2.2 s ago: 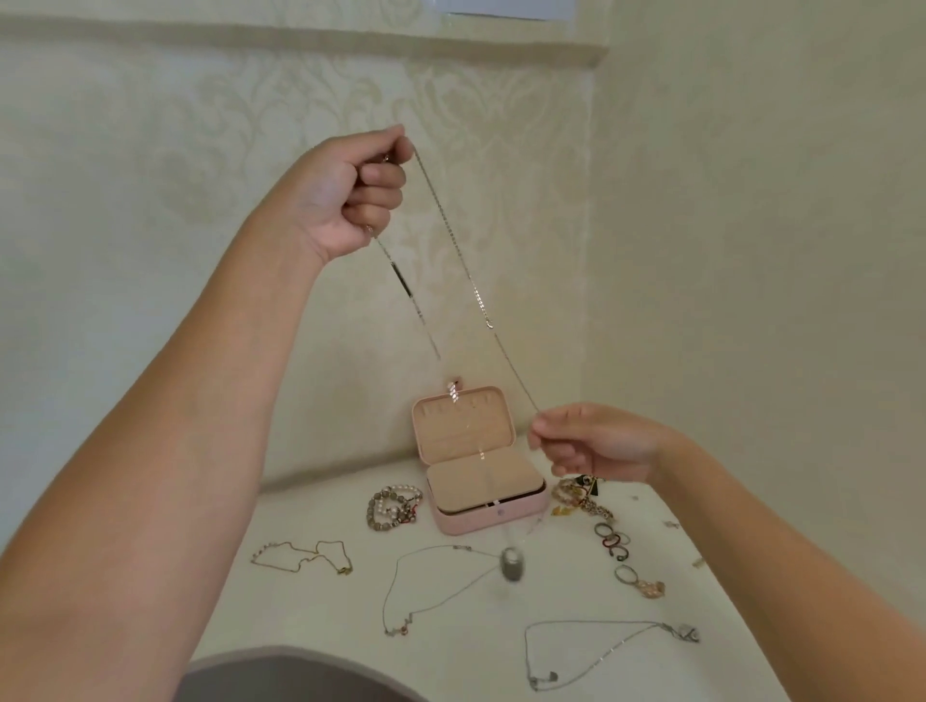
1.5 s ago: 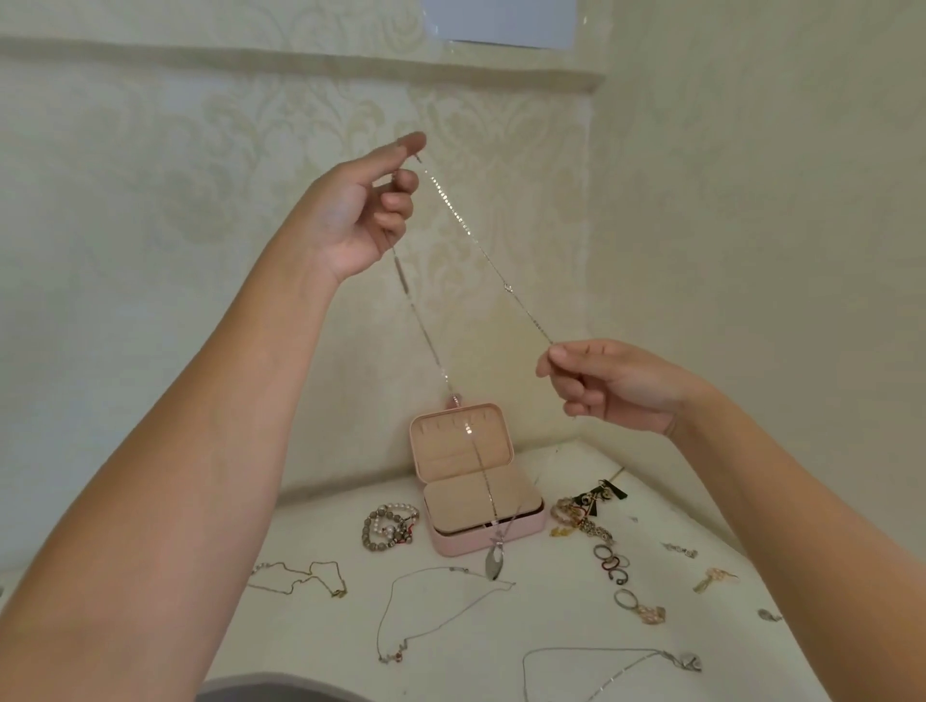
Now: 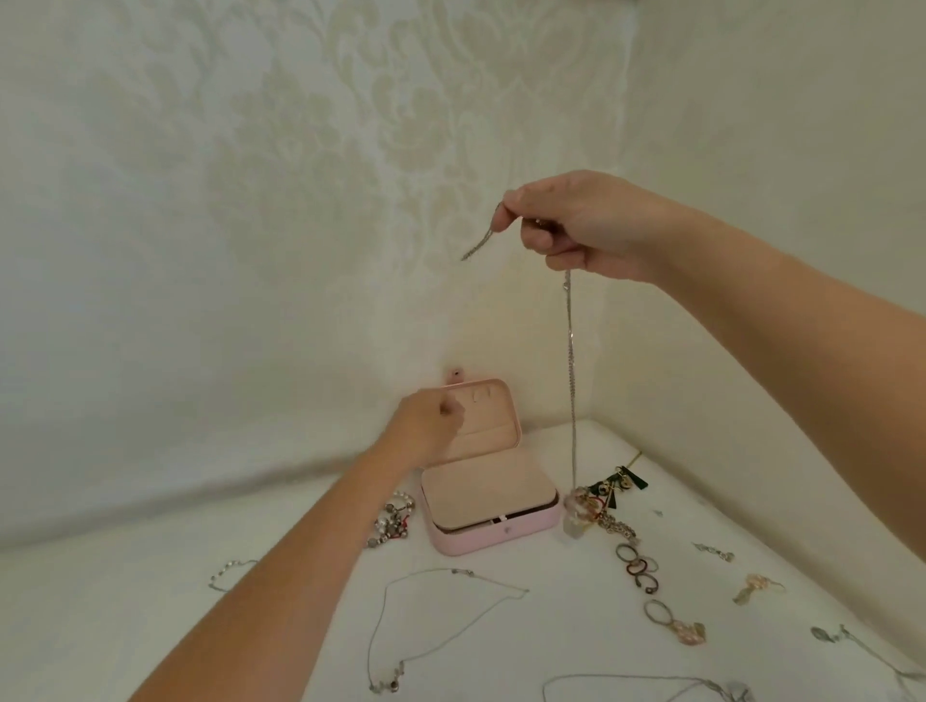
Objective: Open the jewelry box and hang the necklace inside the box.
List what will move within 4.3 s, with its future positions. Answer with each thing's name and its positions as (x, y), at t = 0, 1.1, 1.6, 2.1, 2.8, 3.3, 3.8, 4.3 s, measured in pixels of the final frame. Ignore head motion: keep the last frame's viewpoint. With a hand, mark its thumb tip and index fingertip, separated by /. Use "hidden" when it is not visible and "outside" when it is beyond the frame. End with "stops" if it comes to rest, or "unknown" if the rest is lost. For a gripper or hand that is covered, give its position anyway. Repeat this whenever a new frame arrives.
silver necklace with oval pendant: (572, 376) (472, 295) (464, 319) (464, 343) (465, 376) (470, 408) (472, 421) (476, 418)
left hand: (458, 409)/(464, 421) (472, 455)/(463, 456) (475, 454)/(467, 456) (475, 456)/(468, 457) (473, 456)/(468, 459) (473, 461)/(468, 452) (472, 451)/(468, 450) (472, 446)/(469, 441)
right hand: (509, 199)/(496, 232) (447, 149)/(432, 170) (437, 178)/(422, 198) (438, 236)/(426, 254) (457, 331)/(451, 330) (467, 384)/(464, 378) (463, 404)/(459, 401) (474, 394)/(467, 390)

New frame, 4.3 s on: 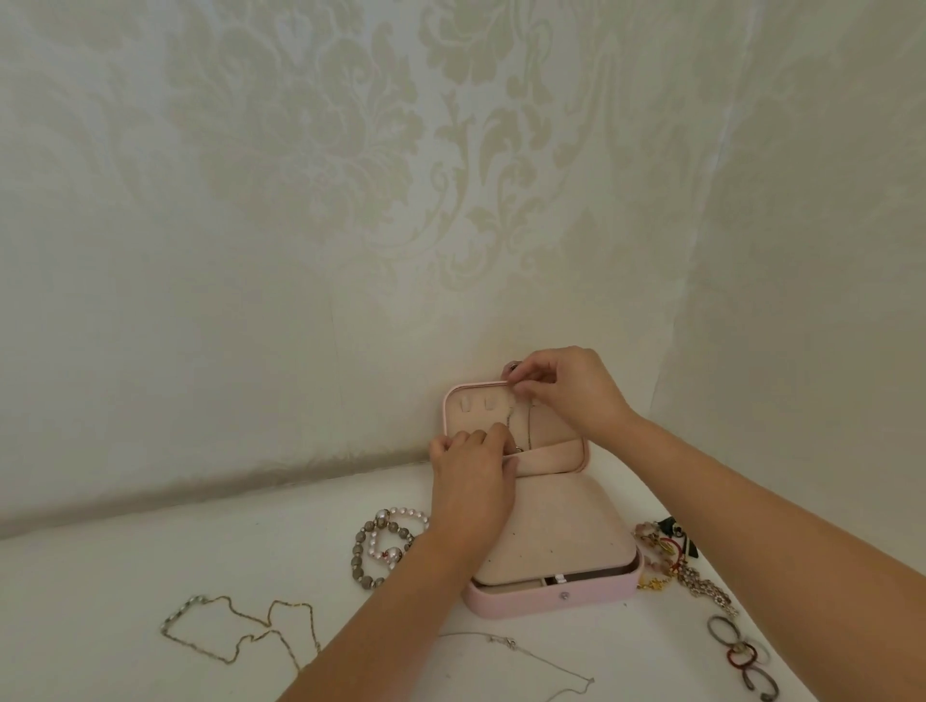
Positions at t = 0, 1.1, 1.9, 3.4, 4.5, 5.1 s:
gold chain necklace: (243, 628) (243, 628) (243, 628) (249, 630) (393, 487) (479, 392)
left hand: (510, 455)/(507, 449) (507, 454)/(510, 422) (505, 448)/(502, 452) (178, 617)/(170, 647) (275, 438)/(281, 467) (458, 463)/(463, 464)
right hand: (518, 390)/(509, 384) (514, 398)/(513, 397) (514, 436)/(514, 439) (495, 632)/(489, 596) (615, 542)/(582, 522) (462, 283)/(451, 294)

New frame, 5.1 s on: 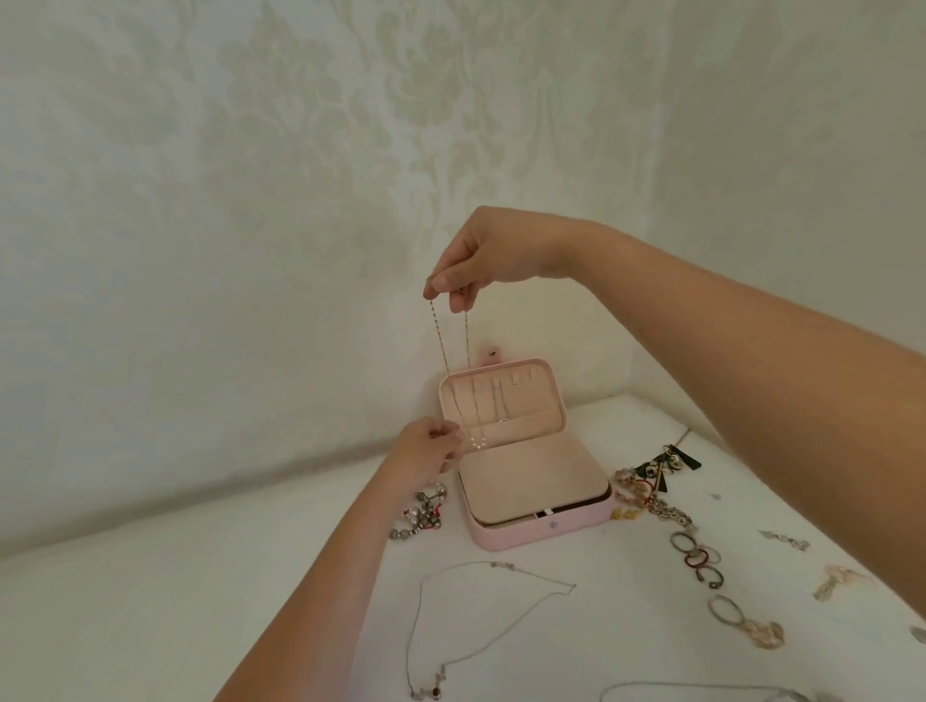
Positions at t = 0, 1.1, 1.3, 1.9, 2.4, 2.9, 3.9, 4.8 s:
gold chain necklace: (460, 369) (465, 345) (466, 357) (465, 387) (474, 406) (475, 406) (482, 402) (476, 409)
right hand: (436, 286)/(430, 295) (450, 264)/(445, 269) (457, 279)/(452, 285) (464, 341)/(454, 336) (469, 381)/(460, 379) (468, 380)/(456, 373) (471, 374)/(479, 367) (491, 411)/(482, 409)

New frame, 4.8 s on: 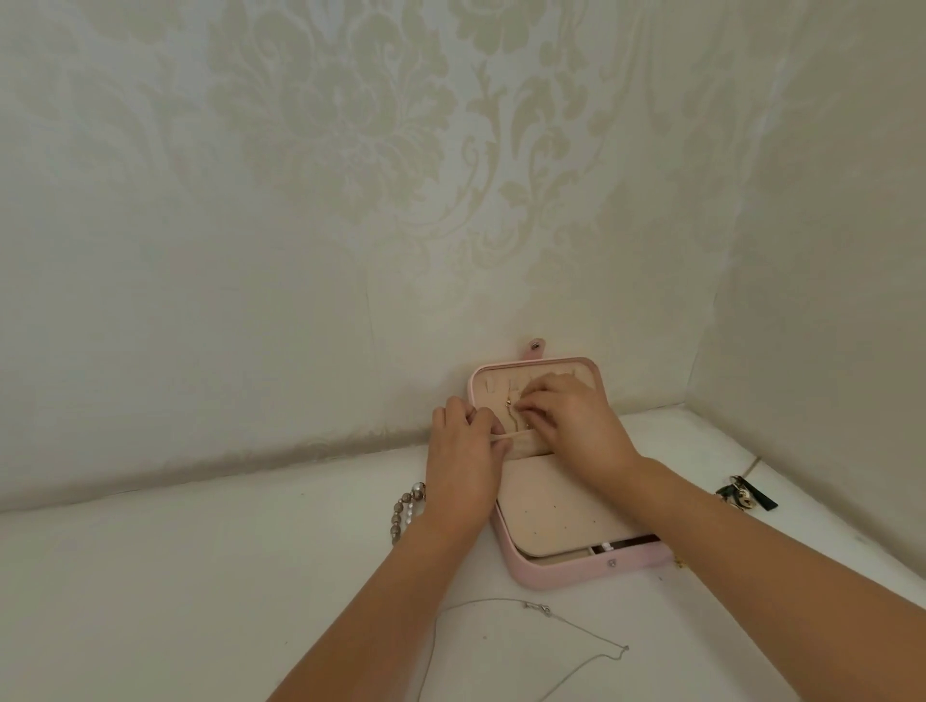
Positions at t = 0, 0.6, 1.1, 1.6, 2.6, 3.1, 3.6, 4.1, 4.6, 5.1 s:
thin necklace with small red charm: (514, 644) (514, 644) (514, 644) (514, 644) outside outside (613, 425) (536, 339) (499, 341) (502, 356)
left hand: (503, 438)/(494, 430) (504, 445)/(493, 437) (488, 437)/(489, 419) (542, 544)/(553, 545) (526, 596)/(526, 641) (523, 499)/(507, 541) (491, 430)/(500, 427) (495, 442)/(490, 427) (493, 440)/(495, 429) (496, 438)/(502, 428)
right hand: (528, 414)/(519, 411) (564, 451)/(523, 436) (654, 427)/(614, 426) (756, 584)/(721, 582) (531, 630)/(519, 629) (584, 516)/(616, 561) (571, 281)/(575, 308) (518, 222)/(518, 244) (479, 236)/(478, 253) (485, 264)/(485, 276)

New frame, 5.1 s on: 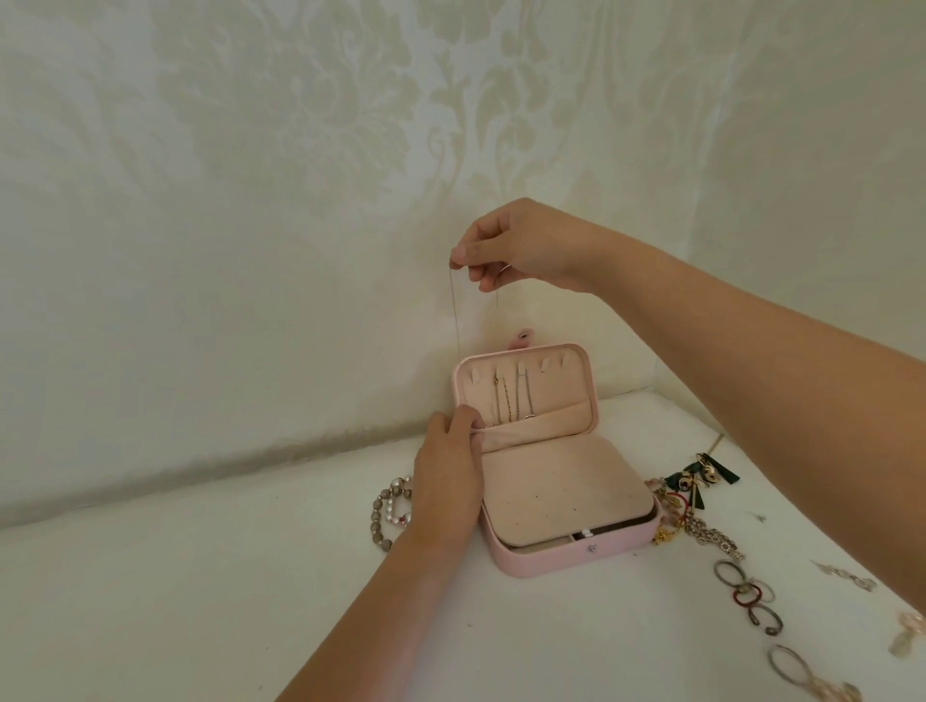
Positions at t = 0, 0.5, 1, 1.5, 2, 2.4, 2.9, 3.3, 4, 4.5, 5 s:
thin necklace with small red charm: (476, 347) (479, 345) (480, 348) (476, 349) (483, 344) (488, 354) (488, 353) (492, 359) (495, 370) (487, 378) (483, 393)
left hand: (473, 430)/(478, 420) (468, 443)/(472, 432) (488, 438)/(453, 415) (492, 436)/(477, 430) (495, 443)/(485, 437) (493, 442)/(484, 435) (489, 439)/(495, 419) (501, 437)/(490, 426) (511, 446)/(488, 449) (512, 442)/(490, 431) (511, 441)/(491, 430)
right hand: (456, 257)/(456, 268) (463, 249)/(461, 252) (458, 262)/(457, 265) (453, 250)/(451, 254) (467, 240)/(466, 245) (480, 260)/(477, 266) (478, 260)/(474, 267) (485, 274)/(482, 280) (491, 292)/(488, 293) (471, 311)/(472, 306) (475, 361)/(480, 358)

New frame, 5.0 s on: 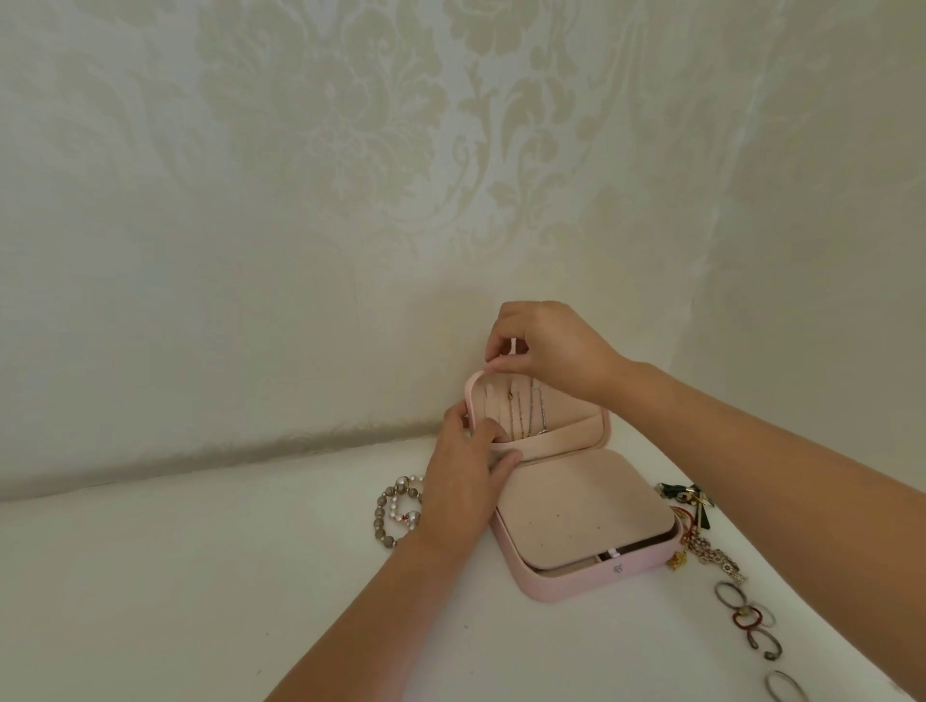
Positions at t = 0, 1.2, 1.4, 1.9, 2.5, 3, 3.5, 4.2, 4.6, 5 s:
thin necklace with small red charm: (492, 398) (492, 402) (492, 402) (480, 417) (480, 417) (480, 417) (480, 417) (480, 417) (480, 417) hidden
pink jewelry box: (564, 473) (565, 475) (565, 475) (561, 475) (594, 522) stops
left hand: (517, 447)/(497, 435) (517, 449)/(498, 438) (518, 447)/(498, 438) (501, 445)/(496, 440) (532, 483)/(539, 467) outside outside outside outside outside
right hand: (486, 365)/(492, 362) (497, 391)/(492, 390) (494, 394)/(491, 393) (545, 421)/(523, 398) (750, 654)/(712, 619) outside outside outside outside outside

